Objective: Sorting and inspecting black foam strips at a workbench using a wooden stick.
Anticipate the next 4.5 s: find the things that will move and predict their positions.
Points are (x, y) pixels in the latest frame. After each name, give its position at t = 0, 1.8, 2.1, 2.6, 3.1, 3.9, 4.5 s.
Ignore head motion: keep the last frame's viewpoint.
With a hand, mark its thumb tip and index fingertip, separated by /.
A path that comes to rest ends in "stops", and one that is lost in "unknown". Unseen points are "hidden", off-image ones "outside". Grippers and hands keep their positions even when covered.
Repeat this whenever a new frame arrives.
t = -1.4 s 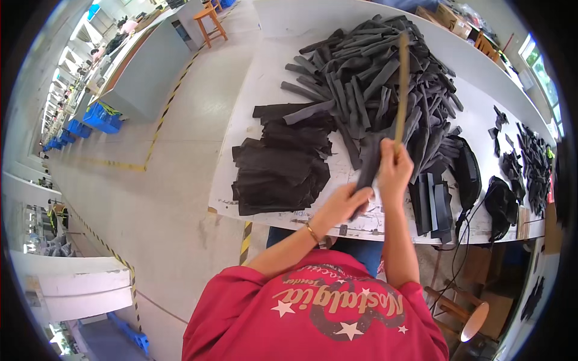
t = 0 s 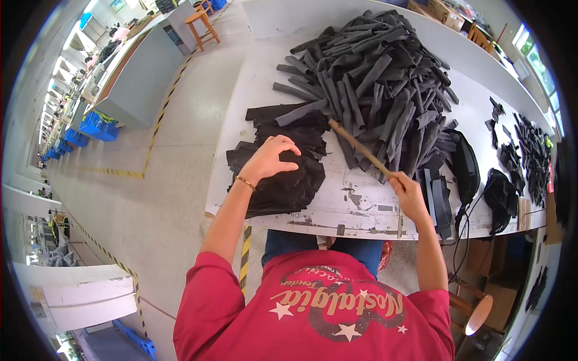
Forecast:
wooden stick: (361, 150) (313, 163) (300, 166) (332, 249) (367, 122) (393, 73) (440, 69)
dark gray strip: hidden (308, 161) (297, 165) (244, 159) (328, 177) (384, 153) (392, 146)
left hand: (295, 167)/(297, 158) (318, 170)/(315, 163) (293, 157)/(301, 157) (248, 132)/(258, 139) (304, 142)/(310, 142) (333, 209)/(332, 215) (330, 164)/(329, 167)
right hand: (394, 179)/(391, 178) (343, 195)/(341, 188) (323, 207)/(323, 200) (352, 266)/(352, 262) (349, 176)/(349, 175) (389, 121)/(386, 134) (418, 115)/(415, 119)

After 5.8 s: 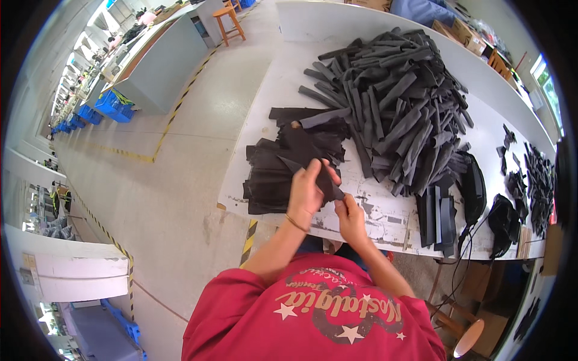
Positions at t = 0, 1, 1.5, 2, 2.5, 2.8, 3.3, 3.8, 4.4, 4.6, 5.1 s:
wooden stick: (320, 164) (350, 197) (356, 205) (342, 215) (368, 201) (358, 181) (341, 256) (364, 147) (387, 134) (390, 134) (381, 148)
dark gray strip: (316, 162) (340, 172) (346, 171) (328, 173) (367, 171) (359, 170) (292, 137) (337, 166) (351, 164) (359, 169) (344, 162)
left hand: (317, 162)/(320, 159) (318, 148)/(339, 152) (335, 147)/(353, 153) (328, 157)/(336, 170) (367, 172)/(380, 180) (352, 158)/(359, 158) (295, 119)/(304, 131) (320, 134)/(325, 138) (331, 131)/(344, 133) (348, 143)/(360, 142) (338, 140)/(346, 143)
right hand: (337, 205)/(337, 200) (364, 243)/(359, 252) (366, 250)/(362, 259) (359, 256)/(360, 260) (367, 234)/(360, 244) (358, 224)/(351, 234) (353, 264)/(355, 267) (356, 202)/(360, 195) (366, 183)/(366, 181) (368, 179)/(364, 178) (369, 201)/(370, 196)

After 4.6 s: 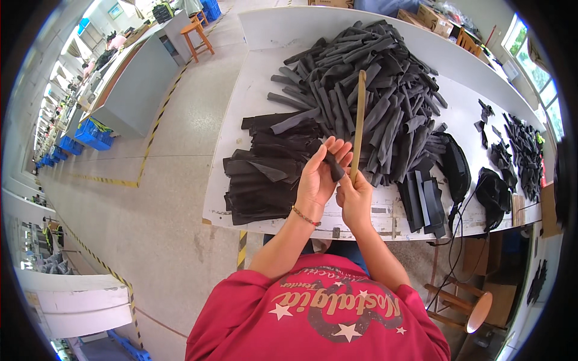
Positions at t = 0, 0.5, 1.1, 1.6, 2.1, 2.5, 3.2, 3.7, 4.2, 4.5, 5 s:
wooden stick: (359, 126) (352, 142) (333, 134) (356, 132) (354, 133) (342, 143) (404, 138) (353, 143) (359, 145) (355, 146) (396, 111)
dark gray strip: (333, 165) (318, 160) (335, 181) (338, 174) (334, 184) (329, 184) (354, 198) (345, 198) (345, 198) (340, 196) (368, 162)
left hand: (318, 142)/(330, 139) (309, 141)/(316, 142) (332, 179)/(332, 177) (321, 180)/(329, 183) (337, 195)/(339, 195) (330, 190)/(331, 194) (322, 186)/(326, 197) (345, 177)/(345, 172) (333, 166)/(339, 169) (327, 161)/(334, 164) (352, 216)/(354, 218)
right hand: (344, 174)/(340, 173) (348, 195)/(348, 191) (339, 182)/(339, 182) (339, 181)/(338, 187) (347, 175)/(345, 186) (345, 190)/(345, 188) (378, 203)/(382, 182) (354, 199)/(354, 199) (354, 199)/(354, 199) (351, 200)/(350, 199) (378, 155)/(378, 155)

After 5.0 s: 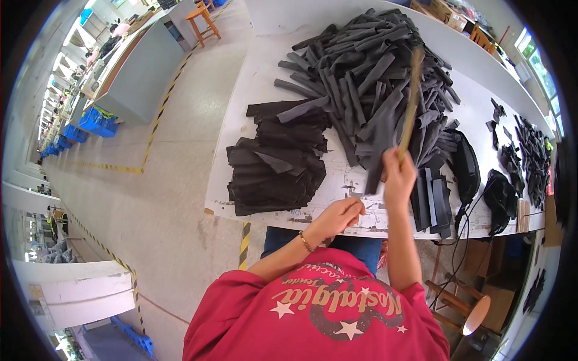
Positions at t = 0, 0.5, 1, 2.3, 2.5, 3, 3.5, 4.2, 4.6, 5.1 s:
wooden stick: (411, 106) (356, 142) (329, 178) (309, 163) (317, 187) (335, 206) (332, 254) (309, 173) (490, 138) (390, 136)
dark gray strip: (379, 158) (394, 107) stops
dark gray strip: hidden (273, 160) (268, 160) (308, 166) (311, 179) (317, 181) (229, 149) (357, 174) (399, 200) (353, 200)
left hand: (359, 212)/(361, 214) (283, 163)/(288, 161) (276, 155)/(275, 153) (307, 155)/(317, 157) (305, 149)/(313, 153) (292, 138)/(314, 141) (238, 135)/(247, 141) (349, 177)/(346, 155) (368, 237)/(365, 235) (354, 196)/(361, 197)
right hand: (390, 151)/(390, 151) (376, 182)/(374, 183) (368, 211)/(364, 208) (335, 208)/(330, 199) (333, 221)/(329, 222) (355, 246)/(351, 251) (359, 269)/(358, 270) (348, 186)/(350, 184) (429, 138)/(423, 147) (365, 178)/(364, 178)

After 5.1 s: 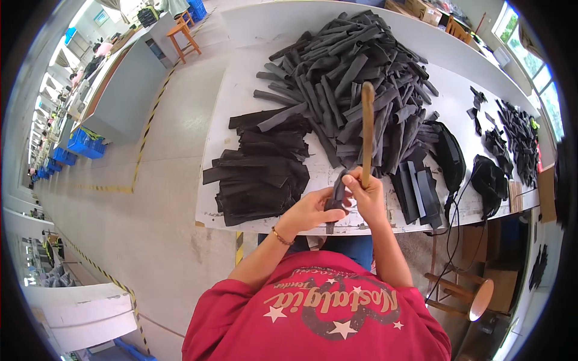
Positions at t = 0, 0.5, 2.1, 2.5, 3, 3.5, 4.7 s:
wooden stick: (368, 134) (446, 99) (383, 92) (329, 143) (312, 172) (310, 180) (328, 221)
dark gray strip: (337, 199) (377, 154) (366, 132) stops
dark gray strip: (237, 173) (237, 173) (237, 173) (232, 168) (244, 162) (284, 177) (295, 190)
left hand: (338, 195)/(345, 196) (351, 239)/(348, 250) (254, 167)/(252, 167) (257, 165)/(255, 162) (257, 167)/(253, 164) (297, 180)/(296, 176) (270, 147)/(282, 152)
right hand: (347, 177)/(346, 177) (401, 117)/(394, 121) (387, 135)/(391, 131) (363, 178)/(361, 170) (359, 188)/(353, 178) (339, 192)/(332, 180) (362, 261)/(362, 265)

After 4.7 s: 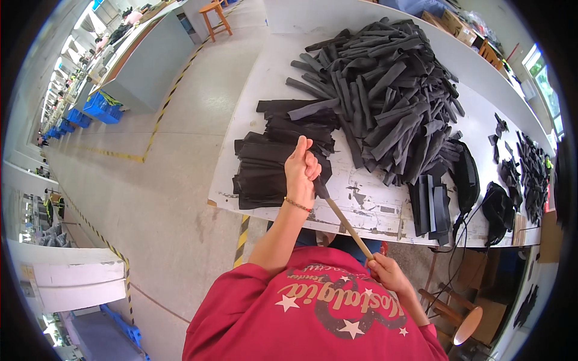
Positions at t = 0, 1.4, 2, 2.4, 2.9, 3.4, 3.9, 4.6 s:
wooden stick: (343, 219) (379, 149) (473, 127) (410, 104) (409, 135) (396, 133) (424, 100) (443, 88)
dark gray strip: (318, 183) (362, 191) (401, 173) (378, 176) (359, 190) (356, 194) (377, 164) hidden
left hand: (300, 136)/(311, 143) (366, 193)/(368, 178) (362, 240)/(357, 248) (373, 167)/(373, 160) (347, 150)/(353, 156) (356, 175)/(359, 174) (364, 195)/(360, 214) (304, 156)/(303, 151)
right hand: (370, 264)/(369, 269) (368, 191)/(369, 193) (432, 146)/(423, 148) (394, 157)/(390, 164) (371, 178)/(373, 183) (373, 176)/(369, 174) (397, 140)/(395, 150) (445, 119)/(451, 115)

